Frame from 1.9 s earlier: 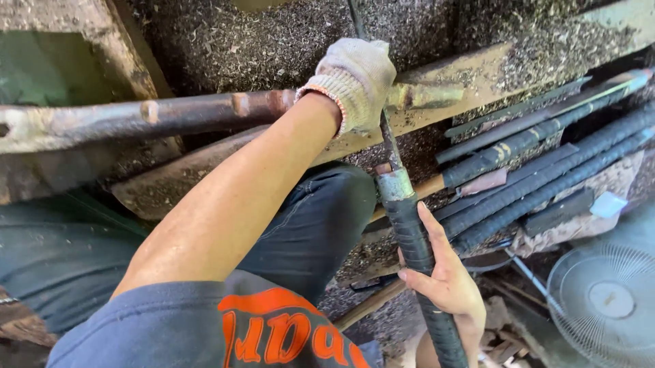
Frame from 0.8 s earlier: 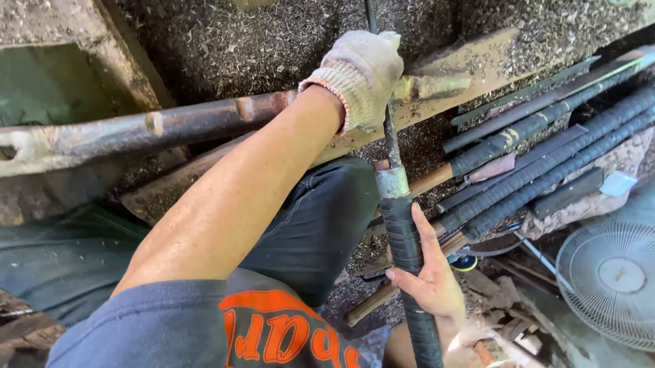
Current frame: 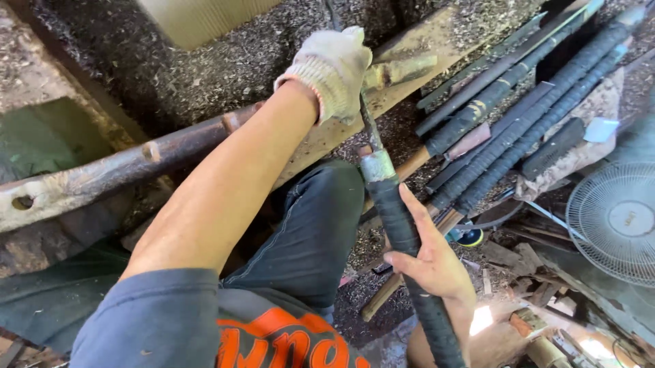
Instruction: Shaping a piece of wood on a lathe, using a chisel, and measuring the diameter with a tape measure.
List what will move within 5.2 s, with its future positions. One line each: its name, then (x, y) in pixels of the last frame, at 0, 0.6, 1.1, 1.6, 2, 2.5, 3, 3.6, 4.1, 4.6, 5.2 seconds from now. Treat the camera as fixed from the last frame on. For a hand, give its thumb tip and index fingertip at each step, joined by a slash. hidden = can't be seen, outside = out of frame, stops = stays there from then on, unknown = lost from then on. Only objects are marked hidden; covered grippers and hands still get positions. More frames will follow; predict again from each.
long chisel with black wrapped handle: (379, 170) (386, 169) (377, 170) (361, 176) (369, 173) (387, 162) (366, 168) (356, 174) (357, 174) (366, 170) (366, 169)
left hand: (343, 110)/(346, 78) (330, 99)/(329, 84) (330, 101)/(330, 77) (330, 112)/(333, 67) (335, 104)/(336, 69) (325, 96)/(317, 83) (323, 100)/(322, 72) (315, 111)/(317, 77) (322, 105)/(319, 71) (326, 104)/(324, 73) (327, 102)/(338, 61)
right hand: (386, 264)/(400, 191) (412, 260)/(415, 184) (399, 264)/(408, 186) (365, 269)/(386, 196) (380, 263)/(396, 191) (417, 252)/(417, 175) (383, 266)/(393, 190) (366, 272)/(383, 196) (367, 271)/(383, 195) (380, 267)/(392, 192) (381, 265)/(391, 190)

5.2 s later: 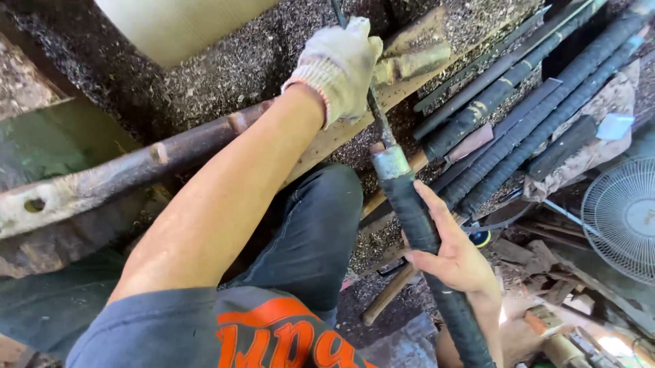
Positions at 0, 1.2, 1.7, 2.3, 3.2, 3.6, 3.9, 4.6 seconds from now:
long chisel with black wrapped handle: (392, 166) (381, 167) (391, 166) (379, 167) (390, 161) (374, 167) (374, 169) (423, 143)
left hand: (351, 99)/(362, 59) (342, 88)/(342, 52) (347, 97)/(346, 62) (342, 97)/(347, 65) (343, 88)/(343, 65) (339, 99)/(343, 65) (341, 98)/(347, 60) (358, 74)/(357, 58)
right hand: (409, 261)/(417, 185) (395, 262)/(406, 188) (407, 261)/(414, 188) (388, 262)/(402, 191) (413, 259)/(417, 182) (383, 263)/(398, 191) (385, 264)/(401, 191) (468, 236)/(457, 158)

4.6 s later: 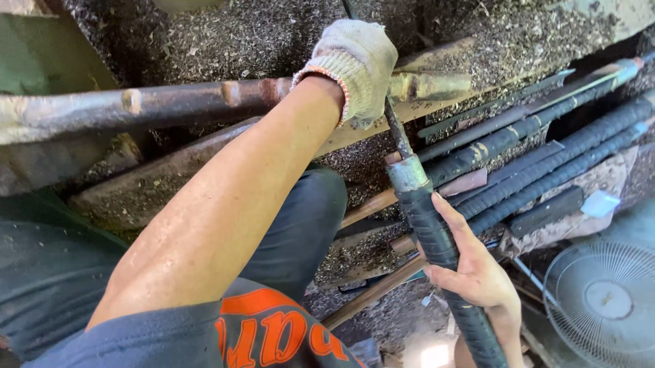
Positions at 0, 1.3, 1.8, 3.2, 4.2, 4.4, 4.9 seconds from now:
long chisel with black wrapped handle: (407, 177) (377, 180) (379, 192) (406, 161) (381, 163) (370, 166) (356, 170)
left hand: (363, 95)/(366, 80) (355, 105)/(368, 78) (375, 106)/(405, 71) (368, 83)/(375, 63) (351, 78)/(362, 36) (351, 78)/(360, 21) (346, 90)/(370, 47)
right hand: (427, 276)/(433, 199) (369, 278)/(396, 207) (363, 287)/(396, 220) (428, 261)/(434, 182) (386, 272)/(405, 195) (369, 274)/(395, 200) (336, 274)/(371, 204)

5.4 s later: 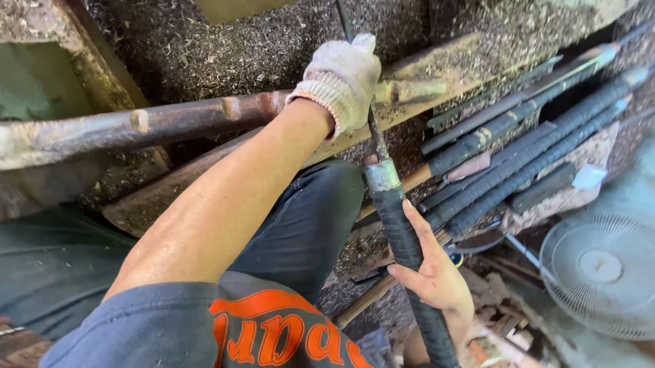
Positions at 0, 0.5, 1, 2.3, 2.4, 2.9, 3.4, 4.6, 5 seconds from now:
long chisel with black wrapped handle: (383, 179) (398, 164) (403, 162) (368, 172) (376, 169) (389, 168) (376, 162) (358, 209) (353, 205)
left hand: (354, 98)/(357, 76) (343, 101)/(338, 81) (352, 102)/(345, 77) (361, 117)/(372, 83) (366, 114)/(374, 83) (364, 97)/(360, 74) (340, 91)/(332, 62) outside (274, 7)/outside
right hand: (390, 274)/(406, 206) (433, 257)/(428, 184) (438, 256)/(434, 183) (356, 263)/(380, 202) (364, 260)/(388, 199) (394, 263)/(406, 198) (392, 265)/(398, 194) (348, 308)/(375, 245) (349, 305)/(374, 237)

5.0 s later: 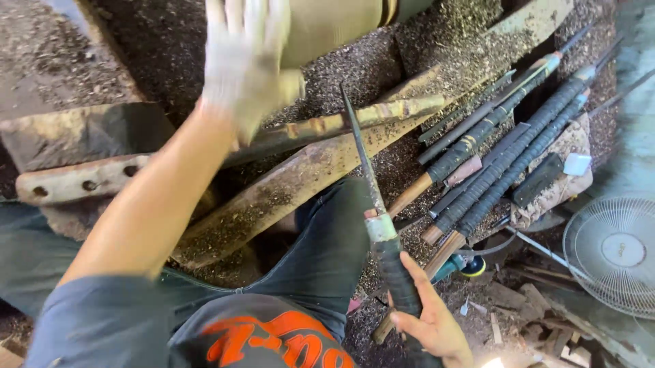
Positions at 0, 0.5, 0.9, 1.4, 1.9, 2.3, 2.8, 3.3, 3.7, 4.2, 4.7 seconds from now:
long chisel with black wrapped handle: (381, 229) (369, 209) (346, 192) (342, 198) (324, 206) (312, 209) (318, 190) (336, 192) (343, 188) (332, 196) (310, 204)
notched tool rest bar with holes: (242, 150) (219, 151) (156, 178) stops
left hand: (302, 87)/(278, 19) (252, 172)/(215, 151) (303, 136)/(299, 123) (303, 148)/(298, 128) (299, 154)/(296, 129) (294, 155)/(295, 125) (286, 152)/(281, 129) (288, 139)/(287, 117) (296, 142)/(285, 119) (295, 150)/(284, 122) (285, 156)/(282, 128)
right hand: (393, 320)/(404, 255) (401, 296)/(400, 223) (388, 281)/(381, 210) (377, 287)/(374, 220) (338, 303)/(348, 237) (316, 303)/(332, 240) (344, 290)/(340, 224) (379, 281)/(369, 210) (391, 273)/(377, 210) (369, 286)/(362, 223) (327, 300)/(334, 238)

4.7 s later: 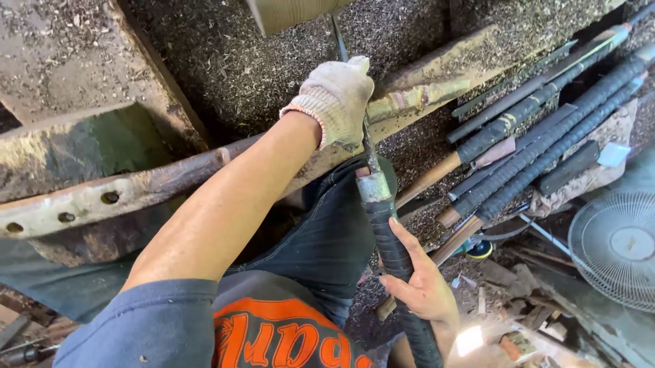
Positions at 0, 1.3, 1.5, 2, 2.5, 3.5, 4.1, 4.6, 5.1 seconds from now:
long chisel with black wrapped handle: (374, 189) (407, 176) (400, 181) (383, 185) (384, 186) (398, 193) (374, 184) (389, 182) (399, 174)
left hand: (353, 137)/(351, 105) (363, 136)/(353, 106) (362, 139)/(352, 105) (356, 133)/(353, 105) (353, 132)/(344, 103) (387, 84)/(378, 83) (347, 123)/(345, 91) (348, 123)/(344, 107) (343, 122)/(339, 109)
right hand: (383, 284)/(391, 224) (443, 264)/(432, 202) (429, 272)/(422, 209) (390, 283)/(398, 221) (404, 283)/(405, 220) (408, 278)/(411, 227) (384, 271)/(396, 196) (413, 264)/(413, 190) (438, 248)/(424, 176)

